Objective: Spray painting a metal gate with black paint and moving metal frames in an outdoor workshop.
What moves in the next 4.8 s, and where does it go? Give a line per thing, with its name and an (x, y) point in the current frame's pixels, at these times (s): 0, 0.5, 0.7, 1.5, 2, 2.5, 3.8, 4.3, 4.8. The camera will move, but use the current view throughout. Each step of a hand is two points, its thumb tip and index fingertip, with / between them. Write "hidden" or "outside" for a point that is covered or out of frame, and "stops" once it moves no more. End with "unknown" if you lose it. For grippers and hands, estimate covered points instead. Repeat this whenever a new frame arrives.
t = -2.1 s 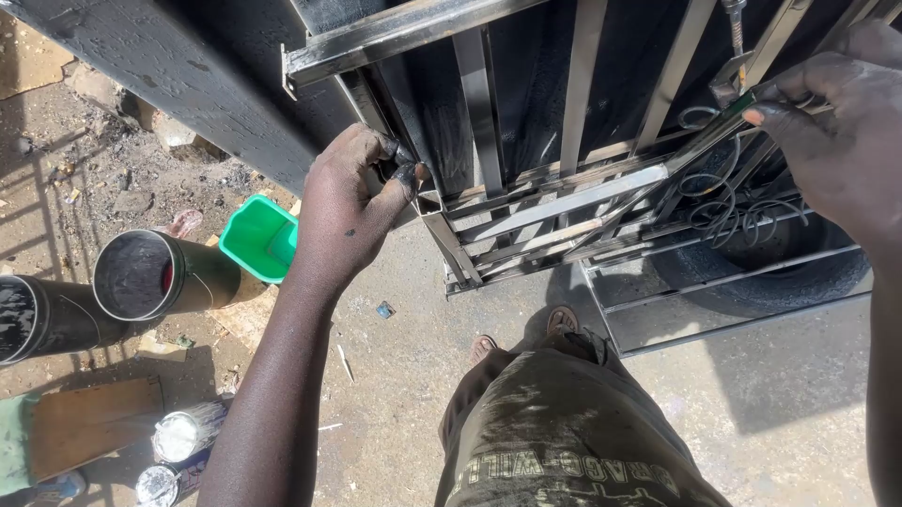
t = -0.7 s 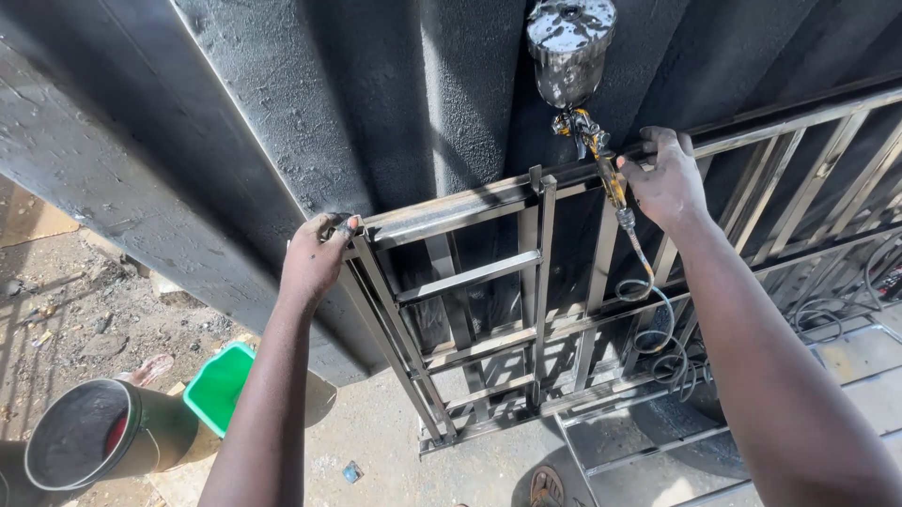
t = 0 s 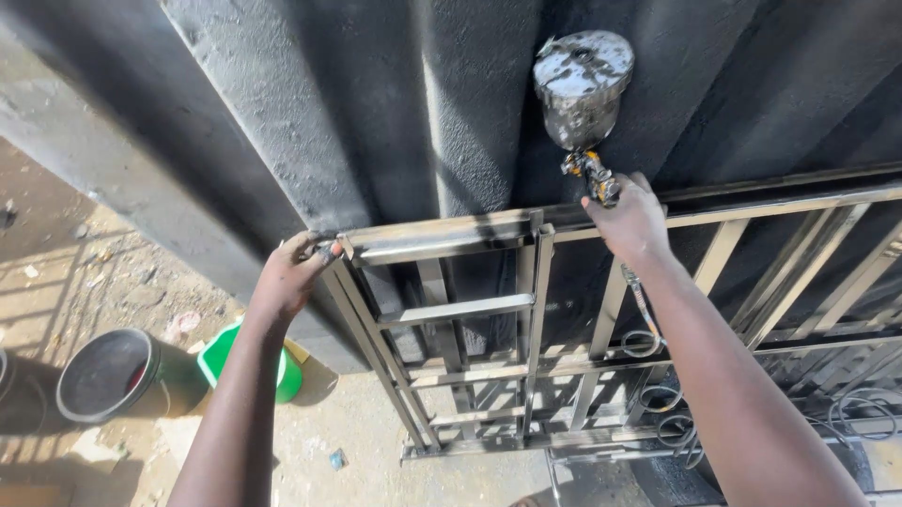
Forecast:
small ladder-like metal frame: (458, 338) (454, 358) (452, 375) (387, 436) (387, 436) (359, 472) (376, 505) (410, 483) (415, 473)
paint spray gun with metal cup and hose: (589, 148) (608, 158) (707, 177) (652, 422) (561, 418) (332, 424) (435, 487) outside (616, 504)
left hand: (348, 239)/(337, 235) (334, 268)/(332, 257) (333, 286)/(330, 278) (338, 363)/(304, 309) (346, 375)/(296, 313) (339, 431)/(267, 346) (338, 449)/(332, 392) (372, 431)/(360, 399) (385, 425)/(350, 392)
right hand: (583, 204)/(604, 188) (611, 197)/(618, 192) (696, 231)/(725, 213) outside/(671, 472) outside/(600, 465) (411, 494)/(411, 490) outside outside outside

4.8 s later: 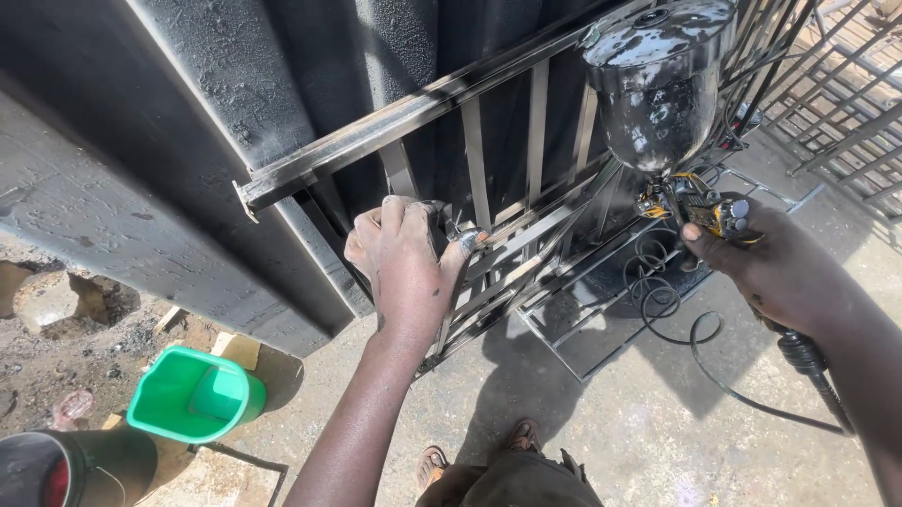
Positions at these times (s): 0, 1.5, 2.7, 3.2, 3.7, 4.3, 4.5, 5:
small ladder-like metal frame: (521, 253) (501, 252) (499, 249) (500, 247) (504, 249) (503, 246) (497, 250) (497, 250)
paint spray gun with metal cup and hose: (674, 172) (685, 198) (663, 241) (606, 272) (593, 288) (542, 334) (565, 317) (570, 324)
left hand: (478, 236)/(430, 232) (448, 246)/(412, 238) (457, 233)/(408, 227) (442, 238)/(407, 231) (447, 240)/(410, 232) stops
right hand: (686, 238)/(696, 252) (659, 260)/(667, 254) (640, 297)/(653, 316) (586, 317)/(588, 315) (579, 330)/(581, 324) (538, 369)/(540, 367) (553, 358)/(552, 362) (548, 363)/(552, 364)

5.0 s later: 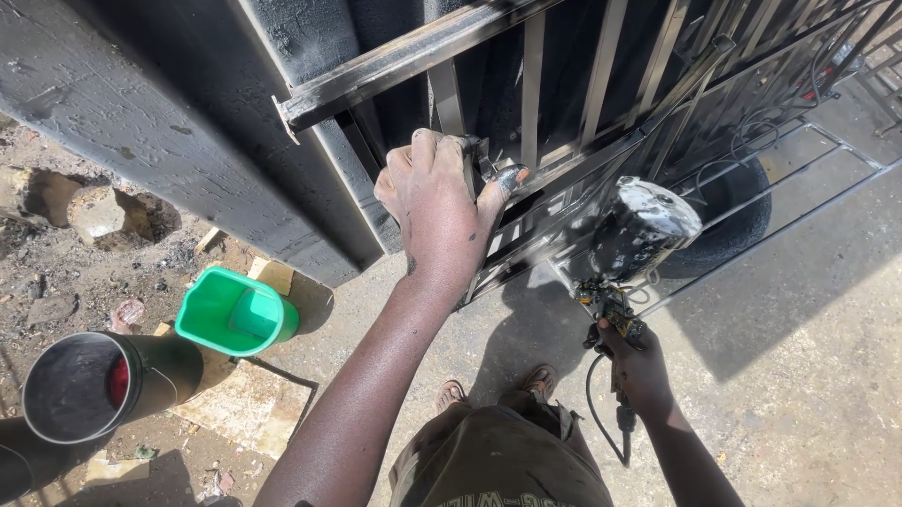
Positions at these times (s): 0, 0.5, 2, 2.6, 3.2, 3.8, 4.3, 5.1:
small ladder-like metal frame: (564, 190) (575, 179) (586, 181) (588, 189) (597, 188) (571, 189) (541, 202) (513, 192)
paint spray gun with metal cup and hose: (620, 279) (603, 284) (563, 305) (594, 295) (633, 272) (625, 303) (607, 317) (838, 7)
left hand: (510, 182)/(468, 164) (519, 169)/(466, 155) (530, 174)/(477, 160) (530, 180)/(476, 168) (536, 179)/(481, 163) (565, 130)/(495, 125) (486, 153)/(428, 144) (415, 194)/(379, 196)
right hand: (591, 316)/(594, 318) (588, 329)/(587, 329) (551, 345)/(546, 348) (571, 332)/(566, 334) (598, 308)/(603, 303) (597, 350)/(593, 345) (587, 360)/(585, 379) (761, 113)/(776, 79)

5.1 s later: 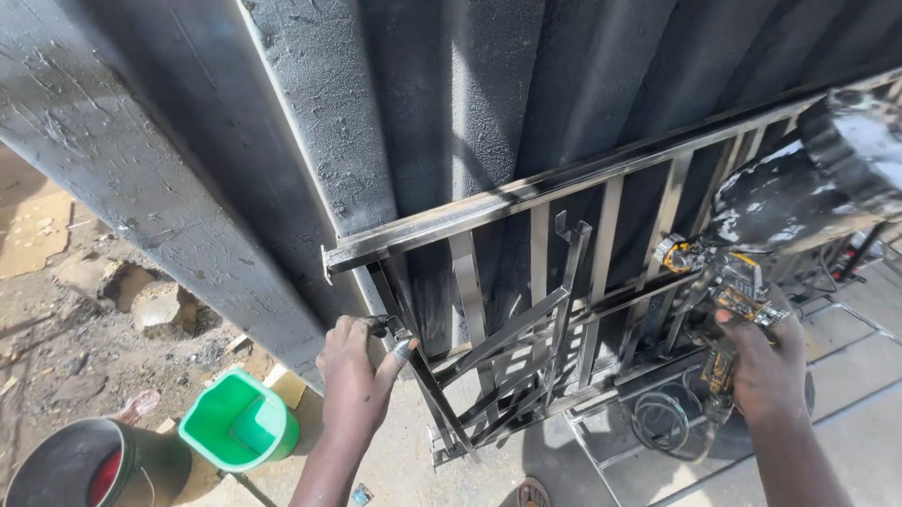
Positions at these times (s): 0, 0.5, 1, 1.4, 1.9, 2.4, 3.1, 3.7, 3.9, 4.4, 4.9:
small ladder-like metal frame: (500, 352) (517, 346) (541, 337) (544, 332) (536, 338) (533, 342) (540, 333) (532, 331) (544, 330) (559, 319) (572, 307)
paint spray gun with metal cup and hose: (740, 253) (595, 103) (572, 117) (573, 115) (570, 113) (575, 120) (585, 118) (594, 150) stops
left hand: (413, 343)/(383, 339) (399, 379)/(377, 357) (429, 360)/(406, 340) (430, 353)/(408, 334) (425, 363)/(400, 340) (420, 367)/(395, 347) (428, 349)/(404, 329) (423, 352)/(398, 342) (438, 346)/(417, 332) (453, 306)/(429, 291) (463, 292)/(451, 284)
right hand: (720, 314)/(729, 287) (596, 144)/(606, 141) (575, 158)/(588, 143) (580, 155)/(586, 138) (577, 154)/(585, 140) (585, 160)/(591, 147) (595, 174)/(599, 136) (614, 244)/(608, 233) (614, 242)/(614, 232) (638, 231)/(634, 225) (651, 226)/(655, 220)

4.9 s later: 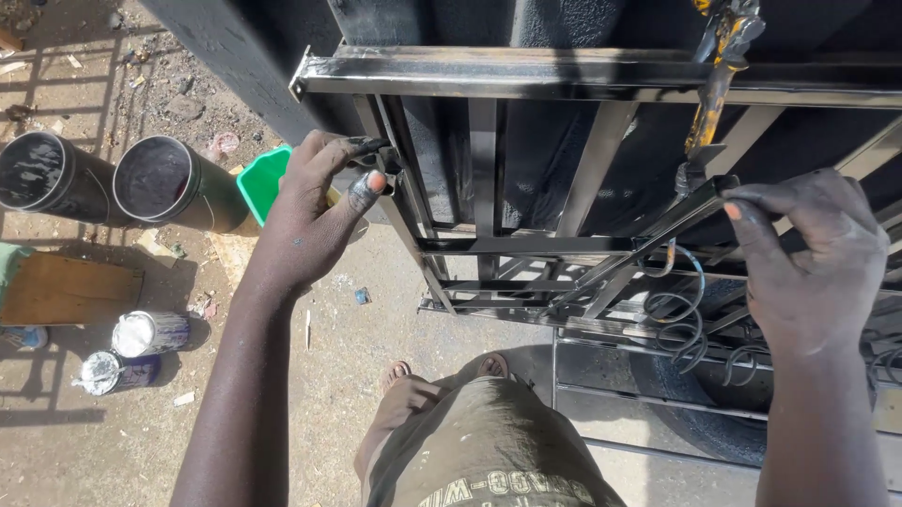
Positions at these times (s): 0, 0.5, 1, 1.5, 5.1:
small ladder-like metal frame: (524, 256) (523, 245) (560, 275) (574, 285) hidden
left hand: (380, 176)/(383, 156) (629, 207)/(662, 202) (757, 263)/(765, 251) (772, 258)/(783, 247) outside
right hand: (729, 199)/(742, 193) (706, 223)/(706, 215) (758, 276)/(770, 266) (813, 306)/(838, 285) unknown

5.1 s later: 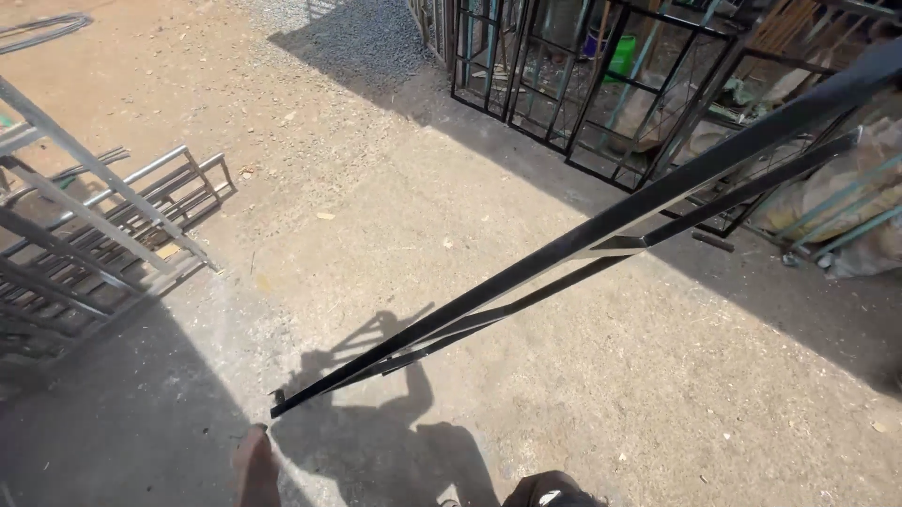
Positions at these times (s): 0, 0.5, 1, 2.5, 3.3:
small ladder-like metal frame: hidden (712, 85) (774, 55) (829, 58) (811, 57)
left hand: (271, 447)/(269, 429) (423, 302)/(403, 313) (483, 226)/(478, 228) (776, 41)/(779, 36) (782, 35)/(778, 28)

